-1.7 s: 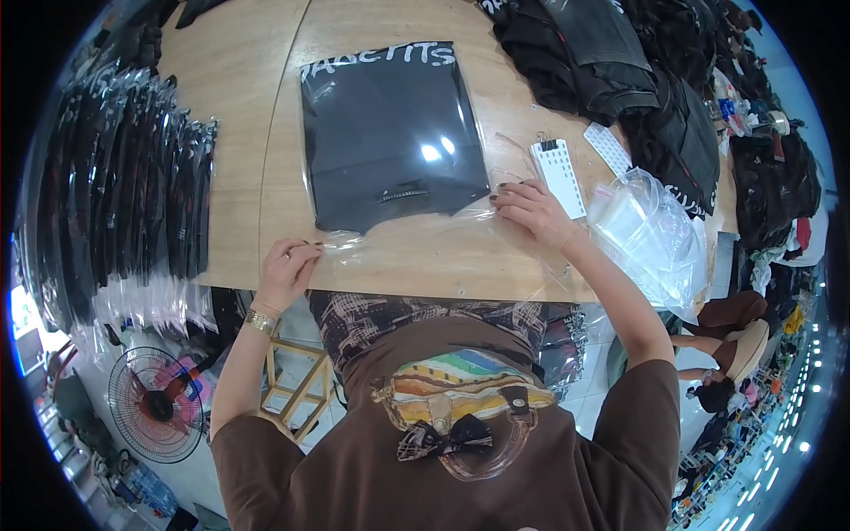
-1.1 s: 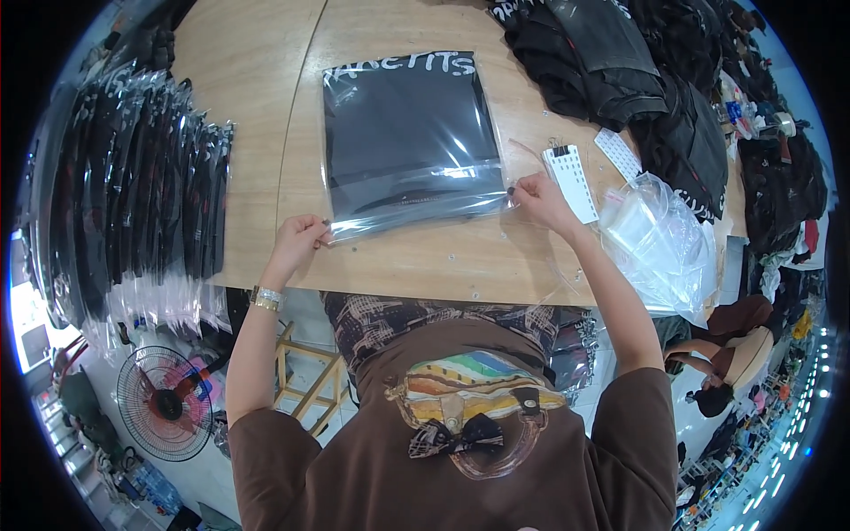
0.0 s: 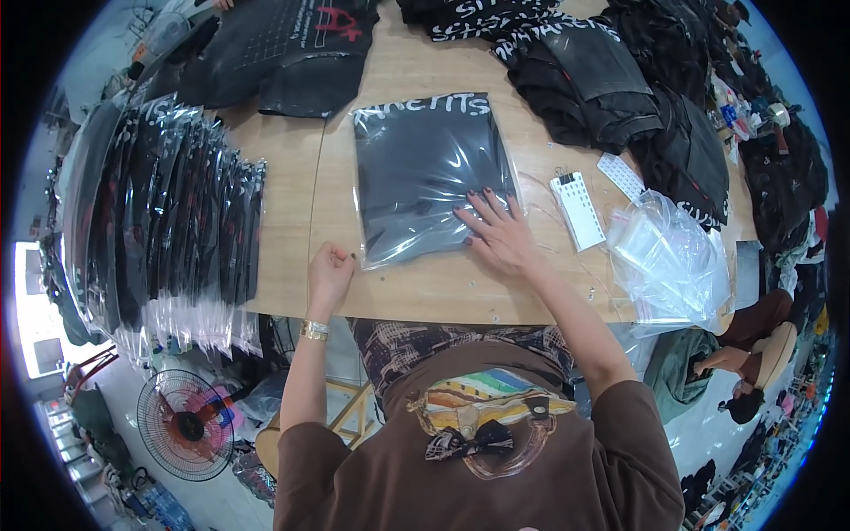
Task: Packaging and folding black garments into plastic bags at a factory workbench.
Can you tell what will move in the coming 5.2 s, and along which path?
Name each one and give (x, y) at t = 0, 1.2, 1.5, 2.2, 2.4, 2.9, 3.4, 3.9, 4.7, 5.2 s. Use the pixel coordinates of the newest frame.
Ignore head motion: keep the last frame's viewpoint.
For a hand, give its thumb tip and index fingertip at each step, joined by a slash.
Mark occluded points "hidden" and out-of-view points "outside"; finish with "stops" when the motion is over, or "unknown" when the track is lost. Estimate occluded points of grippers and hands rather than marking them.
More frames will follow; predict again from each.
black shirt packed in clear plastic: (433, 177) (735, 331) (717, 430) hidden hidden hidden hidden hidden hidden hidden
folded black shirt with white lettering: (595, 66) (595, 66) (595, 66) (595, 66) (595, 66) (595, 66) (595, 66) (597, 63) (456, 142) (421, 213)
left hand: (352, 257)/(341, 255) (350, 220)/(331, 203) (366, 225)/(347, 202) (370, 229)/(355, 209) (368, 231)/(354, 211) (365, 235)/(353, 213) (476, 155)/(469, 146) (573, 87)/(565, 95) (392, 156)/(387, 157) (396, 226)/(387, 201)
right hand: (471, 240)/(460, 210) (781, 370)/(791, 356) (732, 435)/(736, 433) (722, 317)/(723, 320) (705, 302)/(708, 311) (703, 191)/(692, 189) (599, 126)/(609, 124) (589, 262)/(594, 250) (515, 181)/(516, 184) (563, 281)/(562, 283)

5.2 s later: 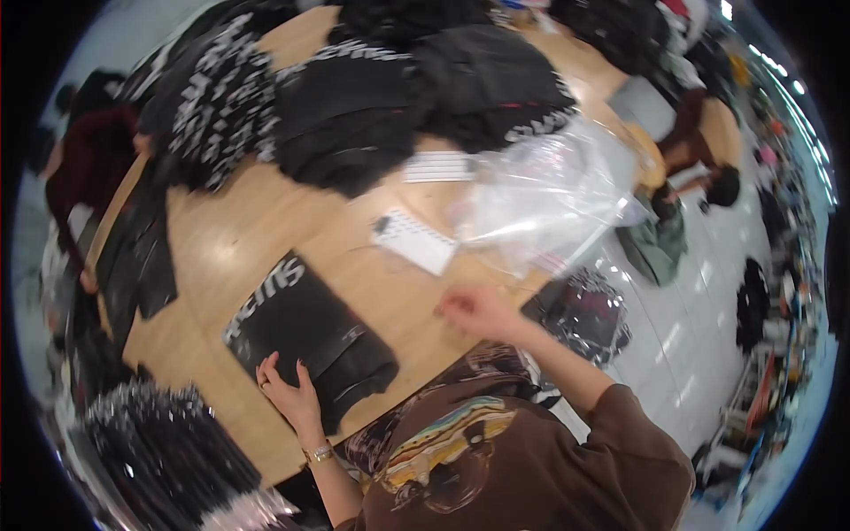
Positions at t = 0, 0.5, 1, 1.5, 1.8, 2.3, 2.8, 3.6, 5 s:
clear plastic bag: hidden (549, 198) (560, 192) (566, 191) (609, 163) (350, 230) (409, 230) (268, 309) (277, 307)
left hand: (300, 366)/(278, 355) (548, 289)/(563, 278) (533, 238)/(538, 200) (523, 223)/(528, 187) (551, 228)/(550, 207) (373, 285)/(394, 255) (348, 323)/(382, 311) (251, 364)/(253, 357) (318, 333)/(311, 332)
right hand: (452, 311)/(454, 311) (611, 226)/(615, 228) (611, 196)/(626, 201) (632, 147)/(633, 147) (664, 48)/(661, 50) (263, 100)/(232, 117) (356, 142)/(331, 149) (325, 266)/(326, 268) (342, 283)/(370, 286)

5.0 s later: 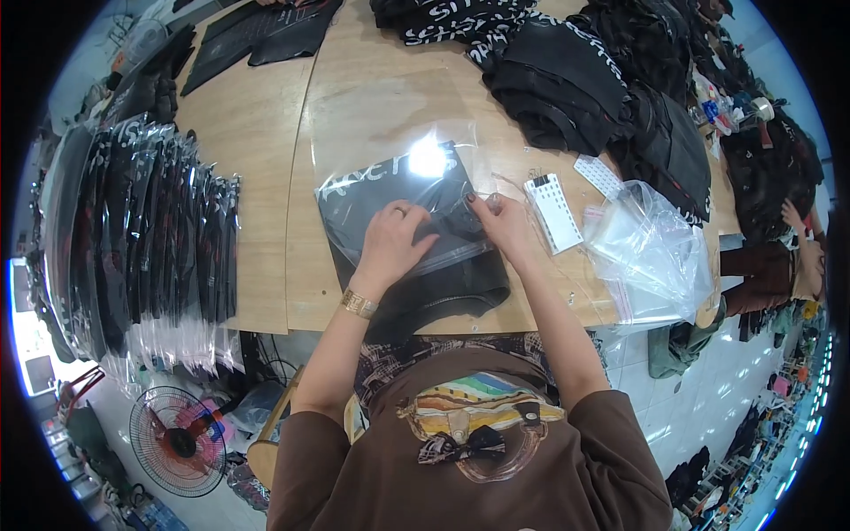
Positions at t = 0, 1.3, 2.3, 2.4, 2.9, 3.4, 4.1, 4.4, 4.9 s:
clear plastic bag: (398, 173) (381, 117) (393, 87) (393, 84) (382, 103) (363, 106) (363, 107) (375, 105) (383, 105)
left hand: (424, 222)/(420, 215) (329, 181)/(325, 159) (366, 148)/(337, 112) (365, 148)/(336, 111) (325, 168)/(331, 147) (322, 177)/(323, 156) (323, 191)/(325, 174) (320, 188)/(292, 175) (329, 183)/(322, 186)
right hand: (470, 199)/(486, 220) (459, 160)/(470, 165) (472, 127)/(480, 125) (470, 132)/(478, 129) (477, 178)/(485, 178) (345, 195)/(348, 188) (428, 152)/(438, 132) (462, 162)/(477, 146) (479, 162)/(483, 165)

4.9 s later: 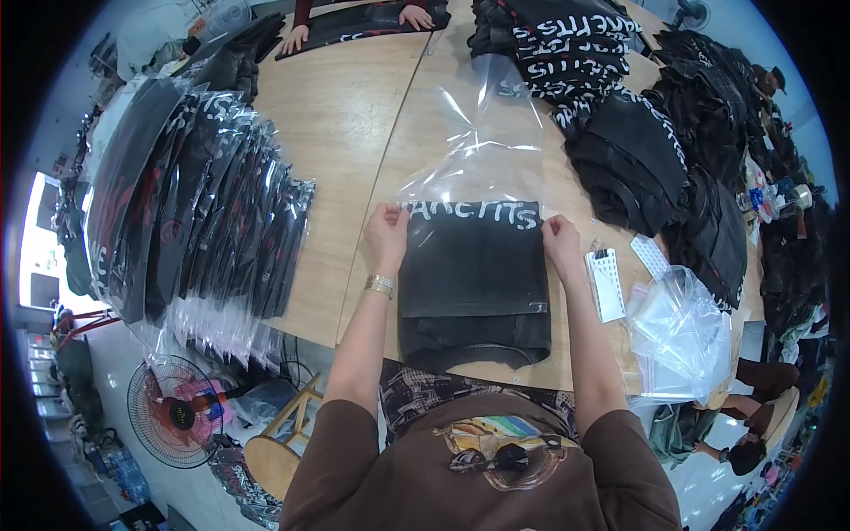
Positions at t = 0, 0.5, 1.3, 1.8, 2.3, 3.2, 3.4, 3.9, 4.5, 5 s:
folded black shirt with white lettering: (473, 283) (471, 282) (468, 283) (467, 273) (459, 258) (464, 283) (464, 283) (476, 328) (464, 210) (466, 200)
clear plastic bag: (478, 153) (491, 169) (483, 192) (483, 192) (483, 192) (474, 184) (462, 187) (480, 265) (465, 183) (475, 217)
left hand: (405, 212)/(397, 212) (401, 213)/(397, 211) (390, 252)/(383, 245) (460, 324)/(463, 316) (452, 299)/(446, 278) (365, 245)/(362, 239) (381, 248)/(381, 246) (398, 337)/(401, 338) (392, 262)/(394, 265) (398, 289)/(397, 292)
right hand: (547, 223)/(549, 226) (496, 219)/(497, 207) (557, 256)/(563, 241) (502, 330)/(505, 320) (481, 290)/(477, 270) (539, 231)/(537, 232) (537, 230)/(536, 233) (555, 330)/(557, 331) (555, 244)/(555, 250) (560, 278)/(555, 283)

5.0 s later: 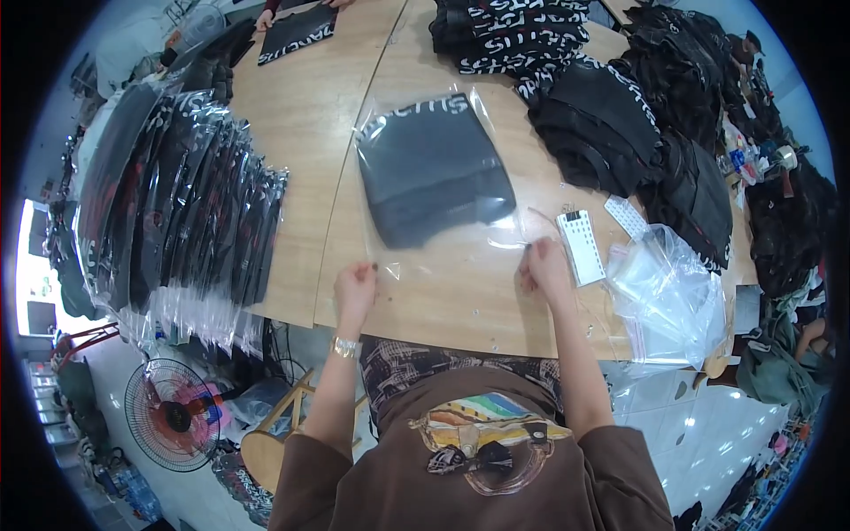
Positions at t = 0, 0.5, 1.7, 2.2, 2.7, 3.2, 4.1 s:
folded black shirt with white lettering: (433, 170) (430, 157) (479, 211) (486, 231) (490, 237) (474, 225) (453, 189)
clear plastic bag: (436, 179) (430, 164) (491, 217) (484, 230) (487, 233) (474, 225) (452, 198)
left hand: (372, 264)/(372, 267) (370, 235)/(371, 237) (498, 303)/(505, 297) (388, 222)/(376, 214) (400, 220)/(386, 212) (435, 306)/(420, 300) (412, 304)/(413, 308)
right hand: (535, 241)/(531, 247) (541, 196)/(540, 205) (450, 259)/(443, 236) (420, 248)/(411, 216) (441, 263)/(436, 228) (437, 271)/(436, 235) (416, 257)/(420, 217)

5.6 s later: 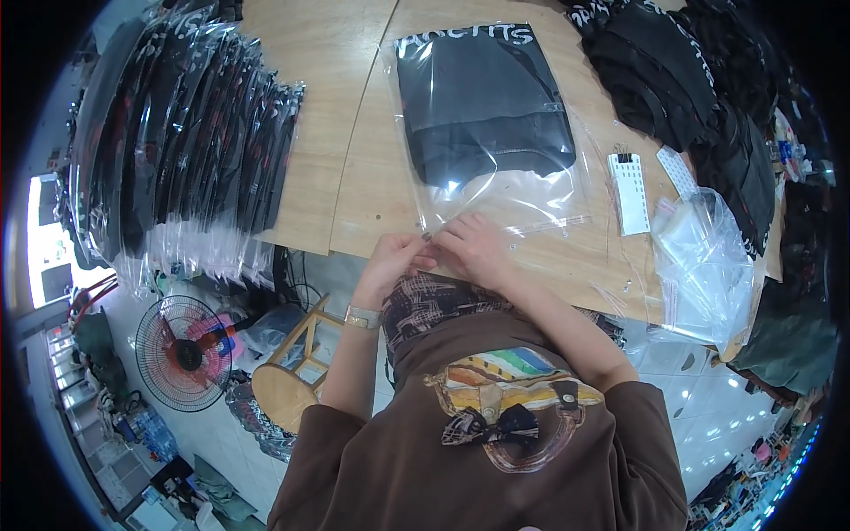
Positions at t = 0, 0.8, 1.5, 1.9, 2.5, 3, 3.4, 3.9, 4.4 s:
clear plastic bag: (485, 130) (488, 127) (474, 129) (476, 130) (474, 123) (475, 121) (472, 120) (472, 105) (492, 118)
thin adhesive backing strip: (534, 228) (551, 226) (793, 357) hidden hidden hidden hidden hidden hidden
left hand: (423, 233)/(432, 248) (447, 233)/(457, 245) (377, 233)/(381, 241) (379, 207)/(383, 200) (382, 216)/(383, 212) (384, 185)/(383, 194) (381, 183)/(375, 181) (437, 166)/(431, 124) (346, 154)/(332, 144)
right hand: (443, 252)/(440, 242) (476, 250)/(472, 245) (797, 344)/(800, 348) (594, 217)/(594, 207) (579, 216)/(573, 208) (570, 172)/(566, 180) (569, 155)/(579, 160) (520, 124)/(550, 96) (541, 85)/(550, 88)

